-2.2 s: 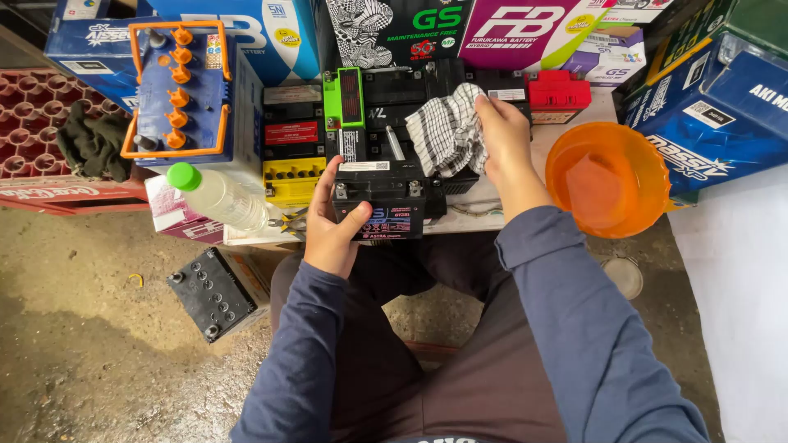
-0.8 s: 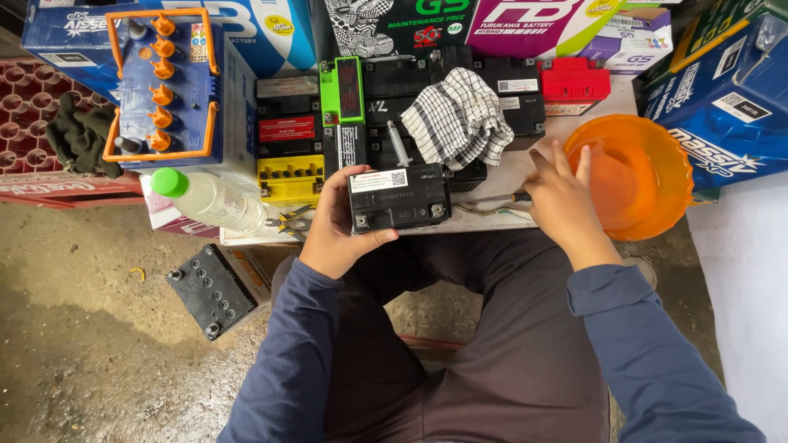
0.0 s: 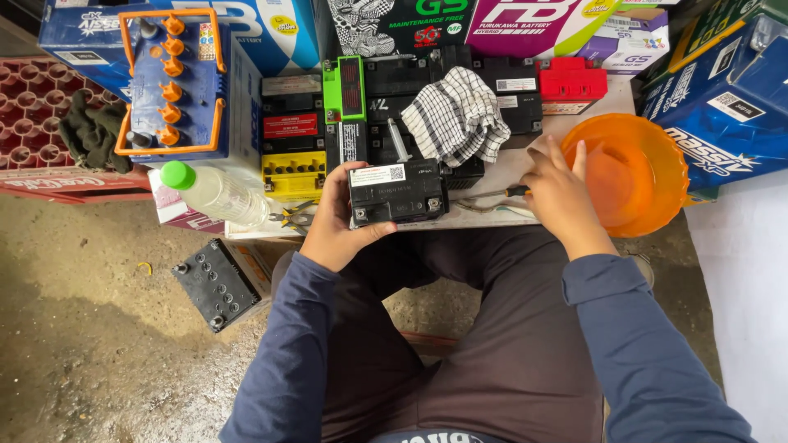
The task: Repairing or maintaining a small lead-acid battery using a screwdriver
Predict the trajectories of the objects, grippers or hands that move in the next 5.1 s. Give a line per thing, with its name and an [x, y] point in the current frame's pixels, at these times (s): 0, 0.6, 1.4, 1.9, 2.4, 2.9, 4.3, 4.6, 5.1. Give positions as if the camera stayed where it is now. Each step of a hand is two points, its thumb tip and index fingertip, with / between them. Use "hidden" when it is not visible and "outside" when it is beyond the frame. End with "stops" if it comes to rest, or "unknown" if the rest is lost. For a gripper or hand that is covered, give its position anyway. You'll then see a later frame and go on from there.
screwdriver with black and orange handle: [506, 192] [509, 183] [508, 194] [555, 200] [544, 182] [459, 212] [458, 218] [506, 210] [498, 216]
left hand: [396, 233]/[360, 166] [395, 232]/[360, 168] [396, 232]/[360, 168] [393, 227]/[364, 168] [395, 224]/[369, 167] [399, 229]/[373, 159] [392, 234]/[373, 163] [392, 239]/[371, 166] [393, 230]/[386, 164]
right hand: [524, 198]/[524, 183] [527, 190]/[530, 177] [528, 205]/[527, 196] [576, 202]/[593, 189] [572, 165]/[606, 148] [426, 222]/[452, 189] [442, 215]/[450, 204] [489, 208]/[498, 189] [532, 200]/[585, 140]

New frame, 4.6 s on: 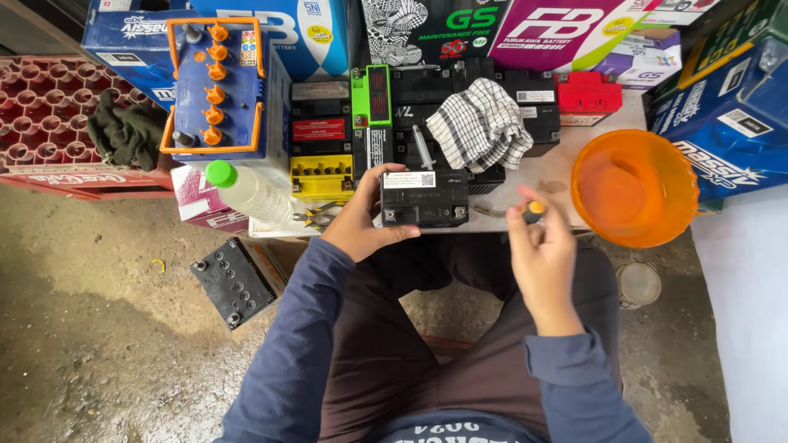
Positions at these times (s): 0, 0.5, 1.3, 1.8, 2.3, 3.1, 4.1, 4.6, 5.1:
screwdriver with black and orange handle: [532, 214] [553, 212] [538, 197] [498, 184] [503, 180] [493, 189] [504, 166] [507, 178] [513, 176]
left hand: [421, 240]/[402, 170] [424, 231]/[419, 168] stops
right hand: [514, 213]/[523, 194] [579, 203]/[631, 149] [540, 196]/[587, 119] [492, 191]/[499, 121] [486, 171]/[514, 131] [479, 185]/[493, 146] [509, 154]/[516, 107] [499, 158]/[526, 127] [548, 164]/[537, 122]

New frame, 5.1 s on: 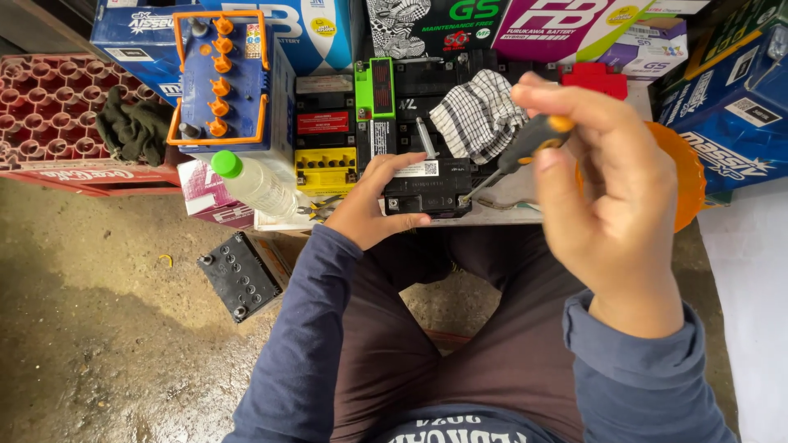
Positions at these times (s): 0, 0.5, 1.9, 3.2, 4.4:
screwdriver with black and orange handle: [513, 156] [522, 150] [496, 203] [504, 216] [525, 264]
left hand: [428, 220]/[424, 158] [429, 218]/[424, 156] [428, 218]/[438, 162] [429, 218]/[441, 168] [430, 217]/[442, 168]
right hand: [548, 143]/[537, 100] [545, 139]/[576, 68] [476, 202]/[478, 197] [475, 205]/[474, 197] [499, 241]/[499, 230]

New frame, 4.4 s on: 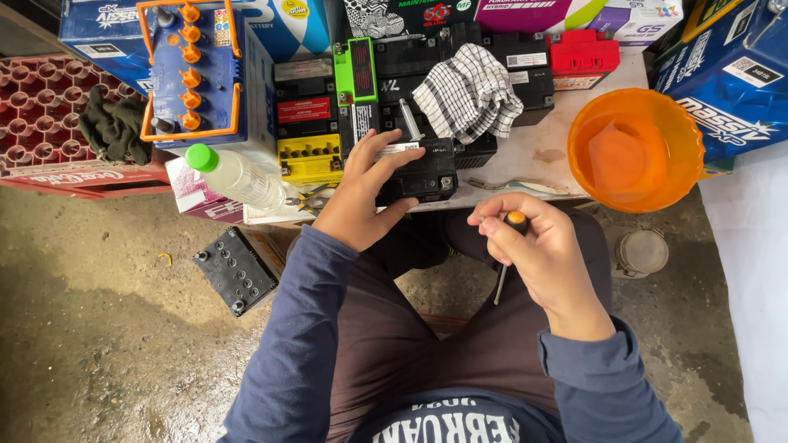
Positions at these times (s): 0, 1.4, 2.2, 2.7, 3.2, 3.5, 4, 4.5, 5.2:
screwdriver with black and orange handle: [510, 246] [542, 146] [516, 138] [500, 133] [492, 132] [490, 133] [460, 126] [483, 131] [455, 136]
right hand: [483, 223]/[482, 213] [593, 111]/[634, 55] [562, 131]/[568, 33] [530, 125]/[517, 65] [518, 123]/[497, 65] [515, 123]/[494, 64] [434, 95]/[437, 49] [464, 88]/[492, 66] [479, 106]/[452, 41]

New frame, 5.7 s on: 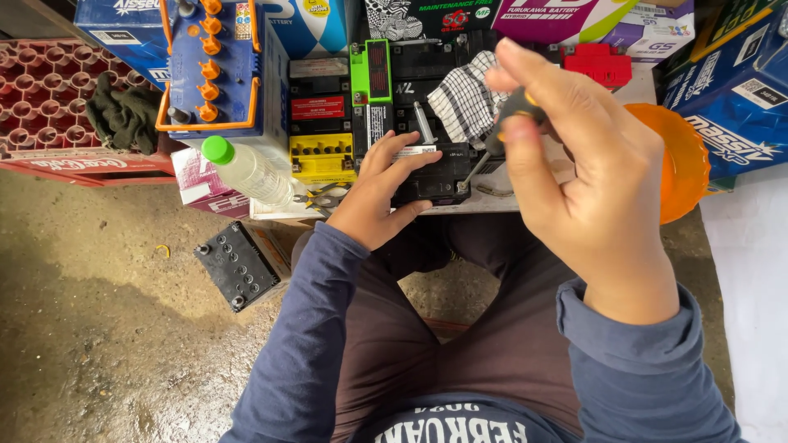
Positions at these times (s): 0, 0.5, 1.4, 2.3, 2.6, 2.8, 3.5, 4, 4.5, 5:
screwdriver with black and orange handle: [496, 141] [494, 140] [496, 141] [534, 134] [652, 141] [635, 179] [581, 205] [522, 181] stops
left hand: [424, 203]/[436, 157] [424, 203]/[436, 156] [430, 205]/[414, 124] [431, 203]/[385, 108] [429, 201]/[388, 113] [430, 201]/[398, 118] [431, 208]/[405, 121] stops
right hand: [520, 109]/[507, 51] [488, 112]/[482, 74] [487, 119]/[498, 77] [534, 114]/[577, 64] [719, 141]/[764, 150] [675, 194]/[702, 192] [611, 205]/[634, 205] [540, 187]/[572, 182] [540, 214]/[560, 191] [545, 208]/[546, 195]

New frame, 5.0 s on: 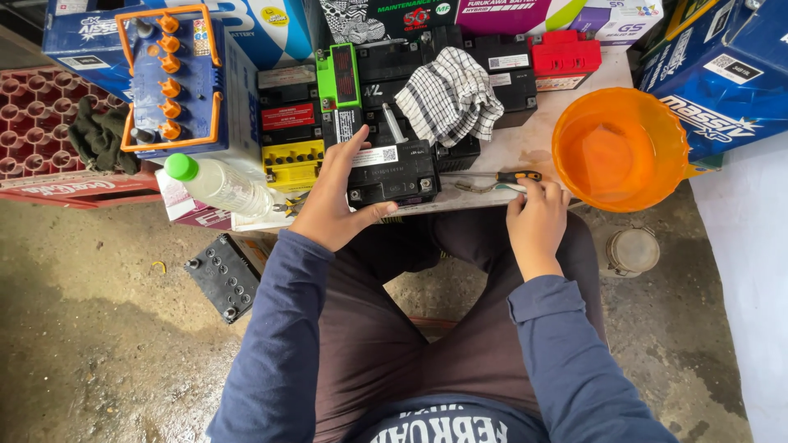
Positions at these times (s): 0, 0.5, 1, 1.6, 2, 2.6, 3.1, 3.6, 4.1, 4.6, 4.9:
old green and white toothbrush: [501, 186] [496, 192] [489, 190] [445, 222] [439, 219] [432, 168] [430, 169] [428, 164] [420, 159] [415, 162] [418, 171]
left hand: [397, 210]/[364, 125] [395, 209]/[369, 130] [393, 209]/[371, 143] [396, 205]/[366, 148] stops
right hand: [523, 197]/[523, 184] [514, 200]/[516, 192] [499, 229]/[507, 194] [454, 260]/[449, 233] [461, 249]/[454, 222] [466, 204]/[451, 175] [469, 208]/[454, 177] [469, 203]/[451, 173] [462, 203]/[444, 171] [459, 219]/[444, 180] [458, 224]/[445, 190]

